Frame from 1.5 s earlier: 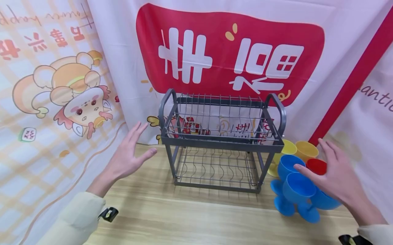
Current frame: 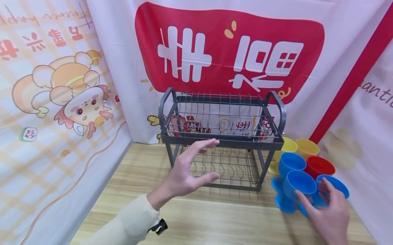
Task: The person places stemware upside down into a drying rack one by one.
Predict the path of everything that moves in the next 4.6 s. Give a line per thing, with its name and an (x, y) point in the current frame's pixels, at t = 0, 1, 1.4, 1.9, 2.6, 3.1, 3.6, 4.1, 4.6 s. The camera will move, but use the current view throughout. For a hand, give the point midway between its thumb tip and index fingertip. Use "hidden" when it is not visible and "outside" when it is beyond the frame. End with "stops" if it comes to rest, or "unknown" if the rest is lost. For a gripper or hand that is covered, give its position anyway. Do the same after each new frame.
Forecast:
blue plastic goblet: (298, 189) (298, 189) (294, 188) (283, 185) (248, 179) (237, 179) (226, 183) (227, 182) (231, 173)
left hand: (214, 158) (248, 169) (257, 177) (247, 178) (222, 174) (218, 175) (216, 180) (217, 180) (214, 173)
right hand: (308, 184) (296, 188) (293, 184) (280, 181) (243, 180) (227, 179) (217, 184) (219, 183) (231, 184)

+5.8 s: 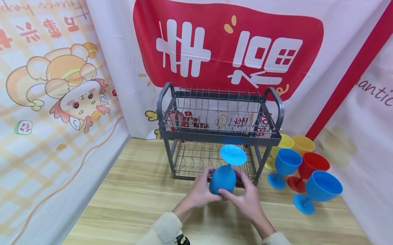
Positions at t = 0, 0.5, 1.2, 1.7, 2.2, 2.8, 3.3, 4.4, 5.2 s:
blue plastic goblet: (225, 176) (230, 178) (237, 182) (253, 186) (280, 183) (310, 138) (294, 95) (249, 100) (249, 101)
left hand: (219, 182) (210, 174) (138, 124) (159, 109) stops
right hand: (223, 176) (226, 177) (234, 180) (250, 183) (278, 181) (304, 138) (289, 96) (247, 101) (258, 95)

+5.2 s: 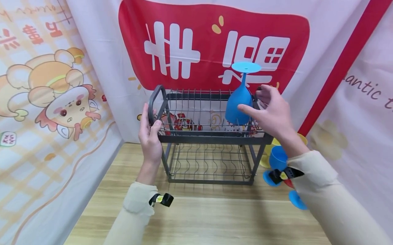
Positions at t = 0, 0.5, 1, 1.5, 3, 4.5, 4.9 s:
blue plastic goblet: (299, 197) (299, 197) (299, 197) (299, 197) (308, 183) (237, 175) (224, 175)
right hand: (248, 95) (285, 112) (307, 145) (323, 165) (310, 177) (233, 174) (217, 173)

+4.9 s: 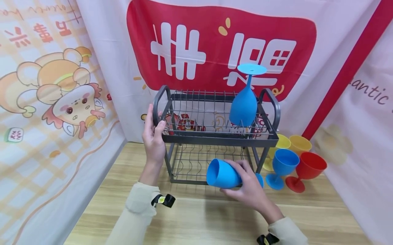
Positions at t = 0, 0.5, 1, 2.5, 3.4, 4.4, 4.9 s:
blue plastic goblet: (229, 176) (228, 176) (225, 175) (221, 165) (223, 175) (226, 181) (227, 183)
left hand: (154, 112) (154, 125) (183, 163) (206, 165) (213, 180) (206, 177) (150, 137)

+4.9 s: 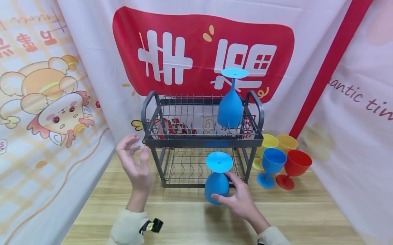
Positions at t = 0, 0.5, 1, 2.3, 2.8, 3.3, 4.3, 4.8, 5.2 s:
blue plastic goblet: (217, 184) (218, 184) (239, 184) (284, 122) (263, 103) (218, 97) (193, 99) (197, 103) (197, 104)
left hand: (139, 141) (144, 117) (144, 119) stops
right hand: (213, 181) (214, 180) (235, 180) (281, 121) (260, 103) (214, 96) (190, 100) (194, 104) (195, 105)

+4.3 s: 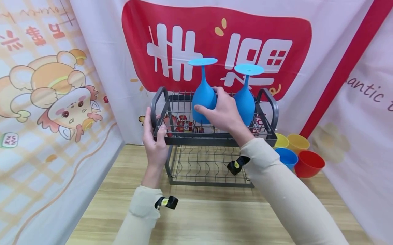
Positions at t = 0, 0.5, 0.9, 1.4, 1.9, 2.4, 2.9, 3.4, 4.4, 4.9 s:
right hand: (201, 97) (205, 101) (206, 102) (209, 95) (219, 98) (253, 110) (286, 123) (300, 145) (290, 167) (284, 165)

